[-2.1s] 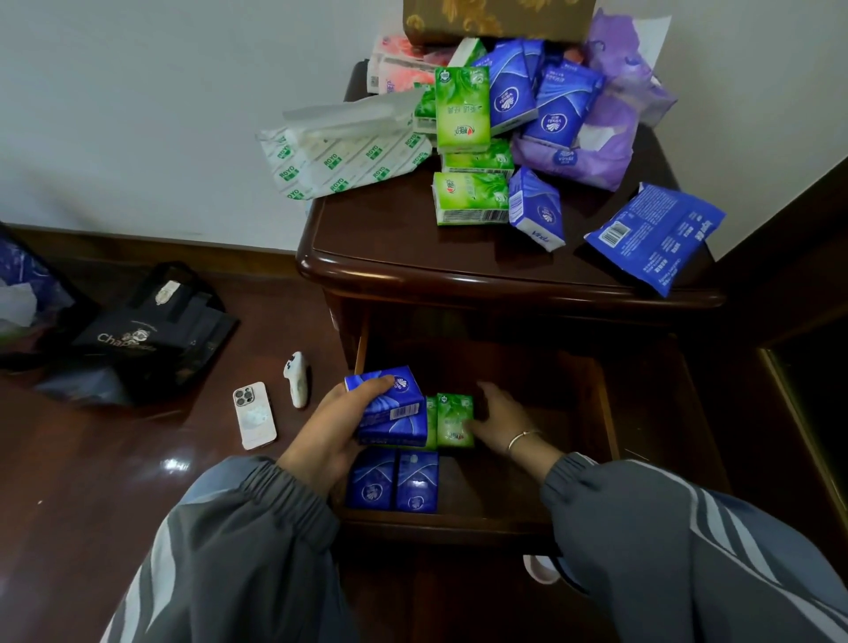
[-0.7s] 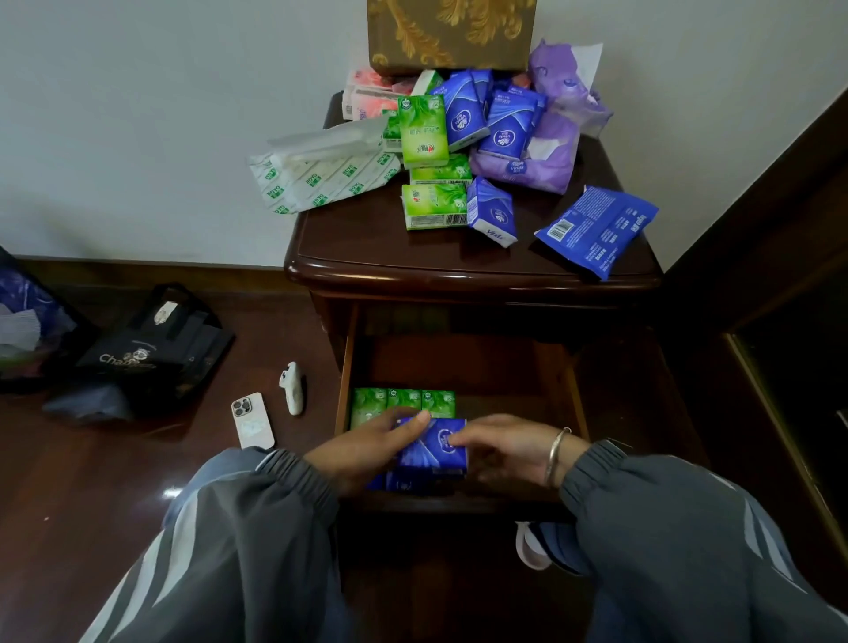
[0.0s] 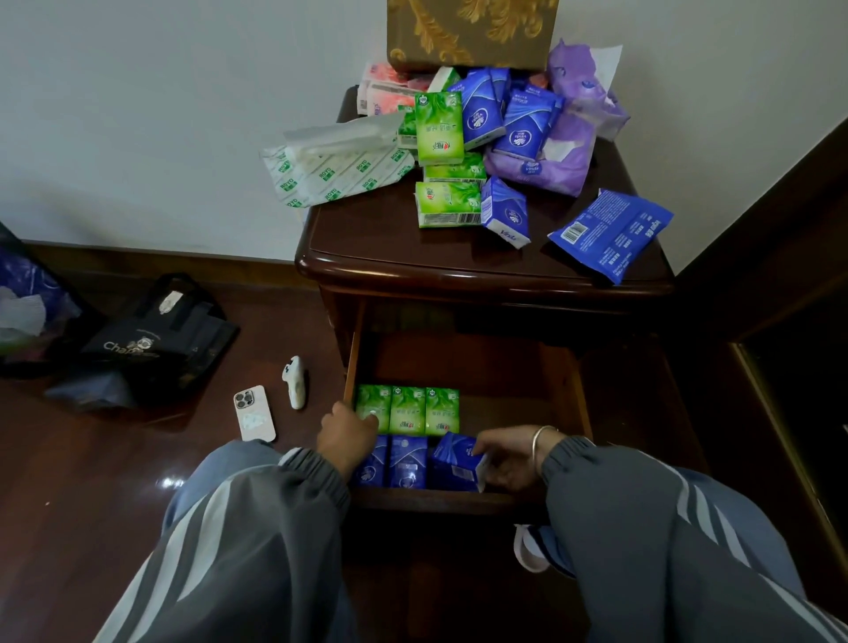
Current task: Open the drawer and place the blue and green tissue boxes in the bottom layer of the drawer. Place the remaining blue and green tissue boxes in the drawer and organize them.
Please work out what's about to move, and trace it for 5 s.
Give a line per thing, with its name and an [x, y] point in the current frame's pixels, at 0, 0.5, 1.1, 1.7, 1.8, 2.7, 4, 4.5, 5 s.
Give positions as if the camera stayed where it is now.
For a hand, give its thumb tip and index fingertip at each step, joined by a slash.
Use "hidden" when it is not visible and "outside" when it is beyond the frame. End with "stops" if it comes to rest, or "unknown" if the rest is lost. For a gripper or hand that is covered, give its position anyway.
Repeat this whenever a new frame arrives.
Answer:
blue tissue pack: [505, 212] [505, 212] [505, 212] [505, 212] [505, 212] [505, 212] [472, 197] [448, 182] [389, 200]
left hand: [372, 416]/[346, 416] [374, 417]/[344, 415] [377, 414]/[345, 412] [379, 412]/[345, 409] [378, 412]/[344, 408] [411, 246]/[412, 243] [443, 185]/[442, 197] [412, 174]/[408, 185] [431, 141]/[387, 139]
right hand: [471, 458]/[478, 464] [455, 478]/[465, 488] [457, 407]/[473, 392] [443, 388]/[456, 377] [459, 393]/[464, 402] [624, 254]/[646, 214] [601, 265]/[620, 232] stops

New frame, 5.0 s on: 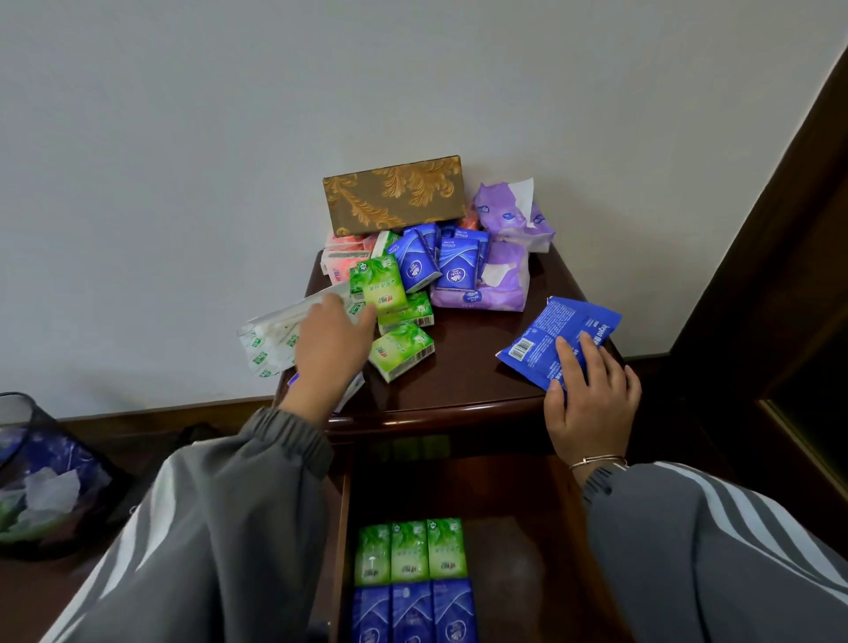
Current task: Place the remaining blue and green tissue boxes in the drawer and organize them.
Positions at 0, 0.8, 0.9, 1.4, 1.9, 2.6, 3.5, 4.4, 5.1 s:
blue tissue pack: [347, 391] [347, 391] [347, 391] [347, 391] [347, 391] [347, 391] [347, 391] [500, 603] [495, 608]
blue tissue pack: [458, 262] [458, 262] [458, 262] [458, 262] [458, 262] [465, 252] [359, 359] [502, 592] [495, 605]
pair of green tissue packs: [382, 285] [401, 323] [411, 329] [324, 317] [295, 370] [313, 363] [310, 362] [373, 531] [394, 529]
left hand: [370, 302]/[337, 305] [416, 337]/[383, 316] [429, 351]/[386, 315] [349, 322]/[296, 303] [319, 377]/[265, 363] [332, 375]/[284, 355] [327, 371]/[279, 357] [397, 528]/[369, 527] [418, 530]/[386, 519]
right hand: [555, 376]/[568, 341] [555, 377]/[568, 341] [556, 376]/[568, 342] [557, 377]/[567, 342] [531, 335]/[534, 318] [463, 255]/[478, 250] [352, 373]/[354, 353] [495, 601]/[505, 584] [477, 547]/[484, 546]

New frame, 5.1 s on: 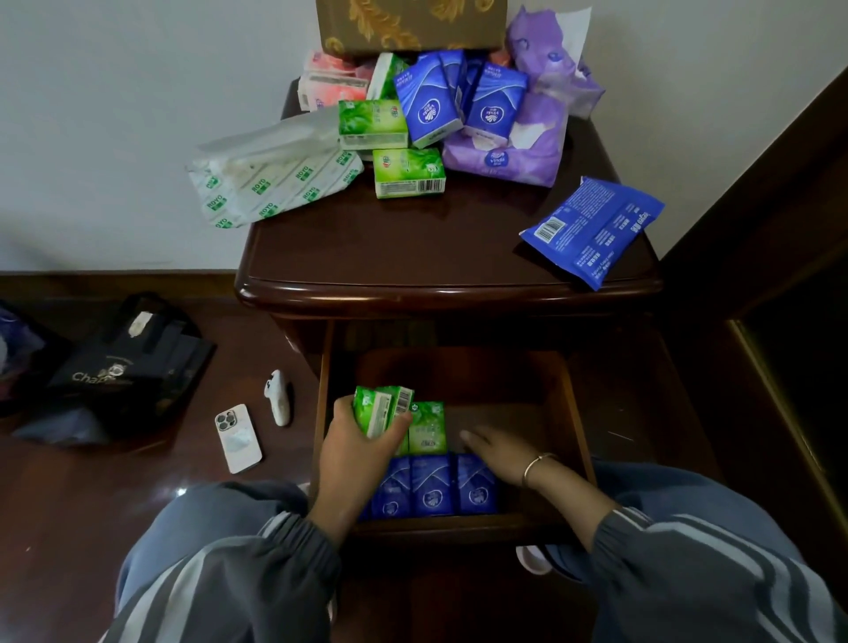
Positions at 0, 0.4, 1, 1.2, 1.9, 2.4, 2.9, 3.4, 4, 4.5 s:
pair of green tissue packs: [382, 410] [430, 431] [471, 420] [464, 427] stops
pair of green tissue packs: [372, 125] [372, 125] [372, 125] [372, 125] [372, 125] [372, 125] [382, 124] [380, 131] [416, 188] [391, 232]
left hand: [407, 412]/[371, 400] [462, 466]/[408, 400] [366, 440]/[311, 419] [367, 441]/[309, 419] [366, 441]/[309, 419] [315, 349]/[315, 334] [393, 149]/[372, 106] [394, 151]/[360, 100] [406, 217]/[394, 158] [390, 262]/[357, 223]
right hand: [460, 431]/[463, 430] [418, 430]/[423, 408] [478, 404]/[467, 390] [466, 415]/[449, 399] [483, 409]/[481, 443] [619, 244]/[633, 220] [570, 234]/[586, 206] [577, 234]/[590, 205] [578, 231]/[589, 204] [580, 222]/[594, 200]

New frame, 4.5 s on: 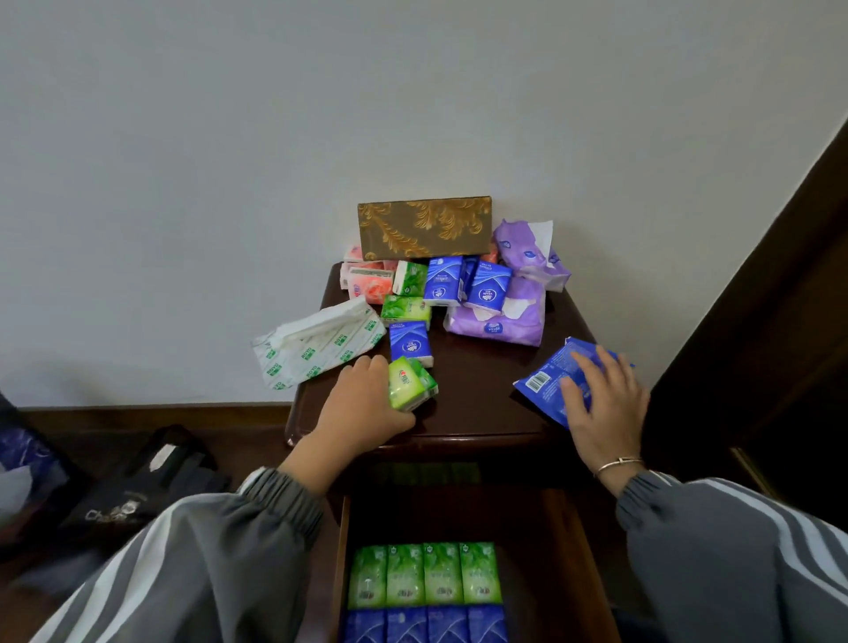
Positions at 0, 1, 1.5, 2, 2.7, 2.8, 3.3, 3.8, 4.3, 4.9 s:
pair of green tissue packs: [411, 383] [397, 379] [375, 364] [379, 366] [393, 396] [413, 423] [424, 592] [399, 570] [409, 572] [427, 575]
pair of blue tissue packs: [489, 286] [468, 271] [406, 326] [408, 338] [442, 363] [471, 389] [572, 591] [528, 614] [536, 638] [533, 639]
left hand: [412, 413]/[386, 382] [400, 403]/[379, 379] [392, 385]/[376, 356] [396, 387]/[377, 373] [414, 408]/[417, 372] [434, 441]/[436, 396] [453, 616]/[443, 594] [423, 596]/[399, 580] [431, 591]/[408, 577] [447, 600]/[422, 578]
right hand: [564, 379]/[574, 358] [466, 265]/[474, 269] [400, 335]/[422, 326] [403, 339]/[415, 334] [428, 362]/[421, 357] [454, 386]/[449, 378] [557, 588]/[551, 572] [514, 608]/[532, 597] [519, 642]/[535, 625] [496, 561]/[508, 550]

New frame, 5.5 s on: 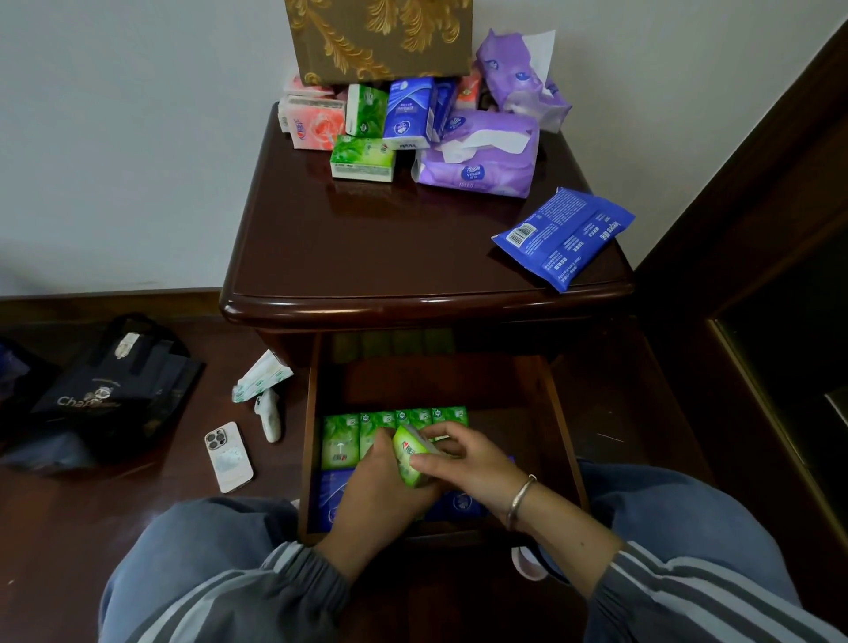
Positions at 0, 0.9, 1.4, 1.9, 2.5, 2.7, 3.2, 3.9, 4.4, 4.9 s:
pair of green tissue packs: [416, 455] [489, 412] [488, 418] [486, 431] stops
pair of blue tissue packs: [416, 111] [416, 111] [416, 111] [416, 111] [416, 111] [416, 111] [416, 111] [428, 103] [429, 113] [351, 148]
left hand: [447, 480]/[409, 442] [354, 464]/[301, 437] [355, 465]/[303, 436] [356, 467]/[301, 437] [353, 469]/[304, 439] [350, 470]/[307, 446] [370, 377]/[363, 344] [451, 109]/[402, 92] [451, 136]/[398, 119] [378, 174]/[333, 162]
right hand: [407, 457]/[413, 433] [494, 396]/[487, 383] [490, 403]/[478, 393] [483, 419]/[487, 397] [492, 423]/[494, 423] [501, 420]/[511, 413] [598, 257]/[610, 228] [545, 237]/[570, 206] stops

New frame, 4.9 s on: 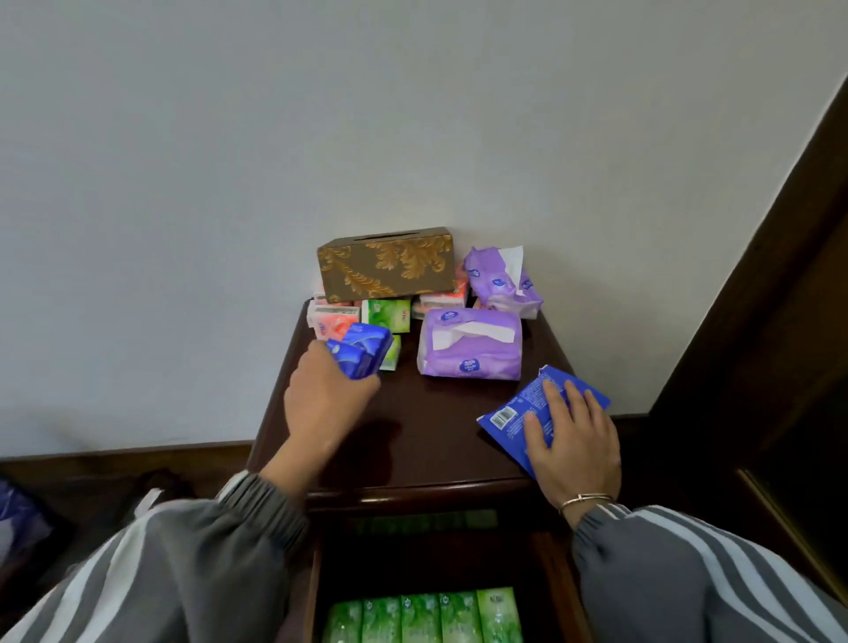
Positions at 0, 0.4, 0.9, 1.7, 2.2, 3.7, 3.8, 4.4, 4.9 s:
pair of blue tissue packs: [359, 350] [307, 410] [314, 410] [314, 410] [314, 411] [307, 412] [296, 426] [364, 622] [368, 600]
pair of green tissue packs: [391, 351] [391, 351] [391, 351] [371, 370] [392, 376] [366, 409] [392, 428] [539, 616] [530, 607]
left hand: [379, 377]/[343, 366] [316, 444]/[278, 431] [321, 439]/[279, 423] [324, 438]/[277, 424] [325, 438]/[276, 423] [315, 444]/[276, 427] [307, 459]/[277, 446] outside/[357, 641] [389, 625]/[358, 617]
right hand: [531, 416]/[551, 384] [490, 409]/[504, 374] [351, 382]/[370, 317] [352, 372]/[367, 343] [385, 351]/[379, 323] [351, 431]/[376, 384] [370, 445]/[395, 413] [519, 615]/[553, 609] [521, 607]/[545, 577]

